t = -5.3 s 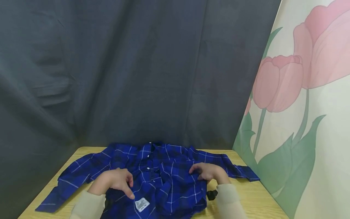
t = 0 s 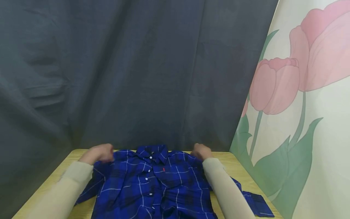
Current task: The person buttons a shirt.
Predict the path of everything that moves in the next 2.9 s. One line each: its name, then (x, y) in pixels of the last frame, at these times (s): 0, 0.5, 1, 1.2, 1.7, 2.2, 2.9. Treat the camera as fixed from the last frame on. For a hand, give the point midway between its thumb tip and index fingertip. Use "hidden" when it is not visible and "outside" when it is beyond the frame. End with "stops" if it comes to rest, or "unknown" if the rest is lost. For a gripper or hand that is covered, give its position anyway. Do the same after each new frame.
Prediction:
right hand: (197, 157) (162, 156) (167, 162) (168, 160) (165, 162) (161, 160) (162, 158)

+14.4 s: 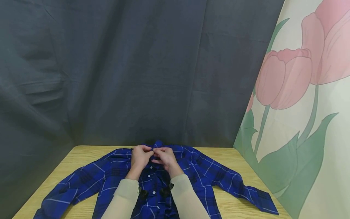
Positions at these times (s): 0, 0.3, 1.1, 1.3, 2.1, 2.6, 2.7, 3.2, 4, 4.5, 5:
left hand: (156, 151) (156, 150) (156, 149) (156, 149) (153, 150) (154, 161) (155, 162) (155, 167) (148, 155) (157, 171) (157, 180)
right hand: (157, 150) (157, 150) (159, 150) (159, 150) (160, 148) (161, 149) (161, 151) (161, 162) (167, 154) stops

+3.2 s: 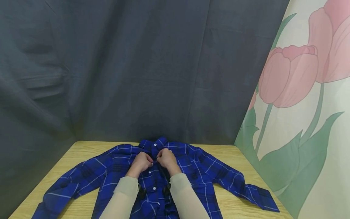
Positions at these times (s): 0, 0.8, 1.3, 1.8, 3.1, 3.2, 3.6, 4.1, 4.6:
left hand: (156, 164) (149, 152) (158, 168) (158, 177) (158, 161) (158, 159) (161, 157) (161, 154) (160, 153)
right hand: (162, 159) (167, 150) (167, 152) (167, 151) (164, 156) (164, 156) (163, 156) stops

